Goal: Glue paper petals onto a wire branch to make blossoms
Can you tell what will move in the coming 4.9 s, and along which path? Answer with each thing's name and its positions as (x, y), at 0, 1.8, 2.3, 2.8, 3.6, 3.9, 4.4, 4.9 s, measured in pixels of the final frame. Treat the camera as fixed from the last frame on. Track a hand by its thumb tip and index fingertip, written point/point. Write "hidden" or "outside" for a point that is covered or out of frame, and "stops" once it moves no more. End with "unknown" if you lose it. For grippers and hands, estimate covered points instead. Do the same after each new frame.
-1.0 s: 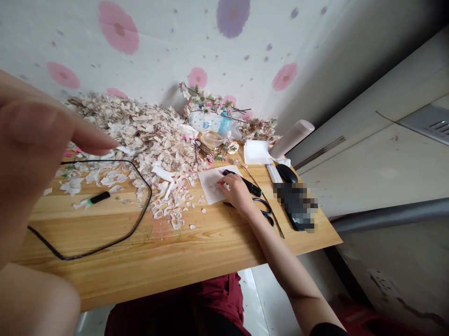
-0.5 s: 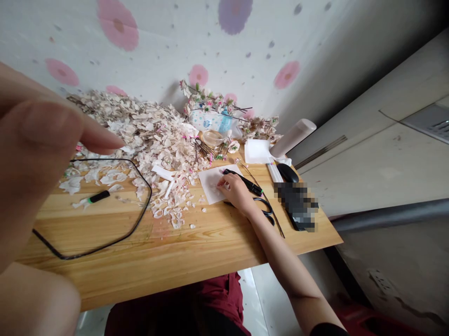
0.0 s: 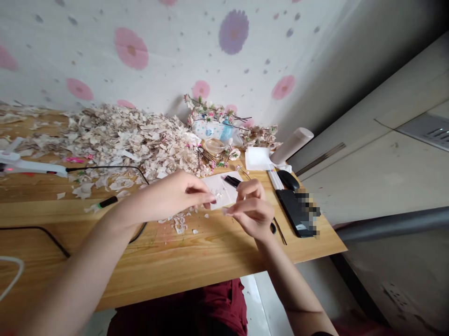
white hot glue gun: (20, 165) (20, 165) (20, 165) (20, 165) hidden (161, 104) (181, 207) (184, 220)
small white paper petal: (225, 211) (174, 170) (101, 189) (33, 209) (47, 214) (88, 209) (122, 212) (131, 214)

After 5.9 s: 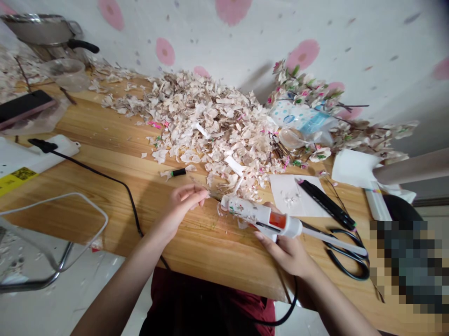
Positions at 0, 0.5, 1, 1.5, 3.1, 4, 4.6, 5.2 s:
white hot glue gun: (260, 216) (259, 216) (261, 216) (262, 216) (3, 44) (93, 111) stops
small white paper petal: (209, 194) (209, 194) (209, 194) (209, 195) (122, 217) (142, 209) (365, 157) (357, 78)
wire branch with blossoms: (342, 203) (342, 203) (342, 203) (342, 203) (342, 203) (342, 203) (342, 203) (360, 185)
left hand: (208, 192)/(207, 198) (209, 193)/(206, 199) (208, 192)/(206, 198) (208, 193)/(205, 198) (119, 216)/(122, 218) (141, 209)/(138, 206) (378, 159)/(340, 167) (349, 81)/(352, 86)
right hand: (256, 229)/(255, 234) (256, 230)/(257, 234) (257, 230)/(259, 237) (258, 231)/(257, 234) (69, 95)/(67, 86) (243, 161)/(237, 154) (335, 193)/(339, 193) (349, 184)/(347, 186)

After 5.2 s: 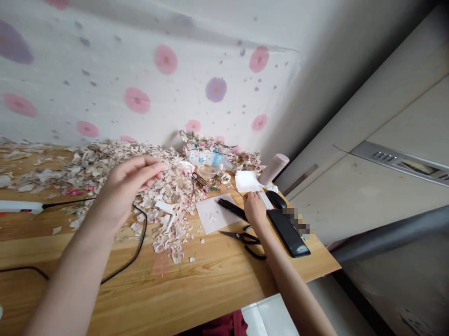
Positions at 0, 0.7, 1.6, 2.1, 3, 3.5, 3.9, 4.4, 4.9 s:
small white paper petal: (165, 166) (157, 184) (173, 180) (174, 183) (175, 185) (175, 186) (174, 187) (174, 190) (175, 186)
wire branch with blossoms: (243, 195) (199, 171) (194, 180) (193, 182) (192, 185) stops
left hand: (163, 168)/(165, 169) (148, 187)/(147, 195) (164, 181)/(169, 186) (167, 184)/(169, 188) (164, 187)/(168, 191) (165, 190)/(170, 195) (163, 190)/(170, 194) (162, 194)/(170, 194) (163, 191)/(171, 188)
right hand: (243, 196)/(244, 197) (210, 180)/(201, 176) (211, 187)/(198, 182) (211, 189)/(198, 185) (210, 190)/(197, 187) (210, 192)/(197, 187) stops

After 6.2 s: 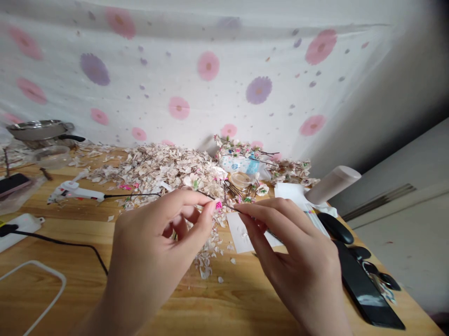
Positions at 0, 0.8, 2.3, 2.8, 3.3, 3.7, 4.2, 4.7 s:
small white paper petal: (214, 203) (213, 212) hidden hidden hidden hidden hidden hidden
wire branch with blossoms: (233, 208) (234, 210) (232, 212) (231, 215) (235, 196) (230, 204) (237, 206) (238, 208)
left hand: (206, 205)/(212, 209) (201, 218)/(208, 223) (195, 228)/(205, 217) (195, 224)/(206, 218) unknown
right hand: (249, 217)/(235, 212) (255, 217)/(241, 211) (253, 223)/(237, 209) (253, 227)/(237, 212) (239, 201)/(234, 200) (241, 201)/(240, 203) (256, 198)/(247, 195) (257, 204)/(250, 204)

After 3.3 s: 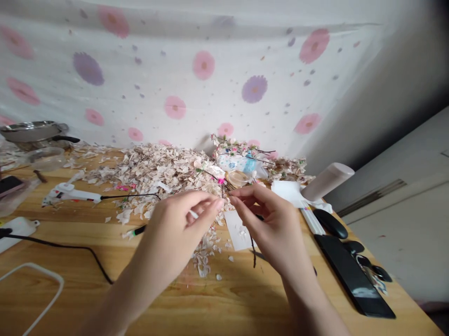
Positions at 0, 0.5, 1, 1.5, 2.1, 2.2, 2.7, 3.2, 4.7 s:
wire branch with blossoms: (231, 195) (226, 203) (233, 205) (234, 207) (234, 209) (234, 210) (235, 211) (236, 212) (228, 226)
right hand: (235, 200)/(230, 200) (237, 200)/(236, 202) (251, 197)/(243, 194) (252, 203)/(245, 203) (253, 207)/(245, 207) (254, 210)/(246, 209) (252, 216)/(247, 211) (251, 216)/(247, 214) (260, 202)/(250, 203)

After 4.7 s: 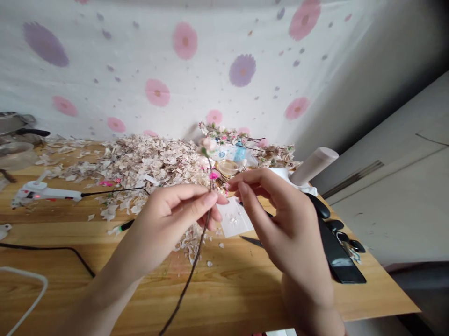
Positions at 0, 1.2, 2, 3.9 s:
wire branch with blossoms: (208, 217) (191, 210) (192, 216) (219, 267)
black scissors: (252, 241) (270, 248) (258, 212) (290, 269)
left hand: (216, 194)/(224, 211) (203, 189)/(198, 211) (211, 204)/(212, 220) (177, 287)/(174, 282)
right hand: (241, 188)/(231, 191) (287, 260)/(273, 244) (247, 224)/(240, 213) unknown

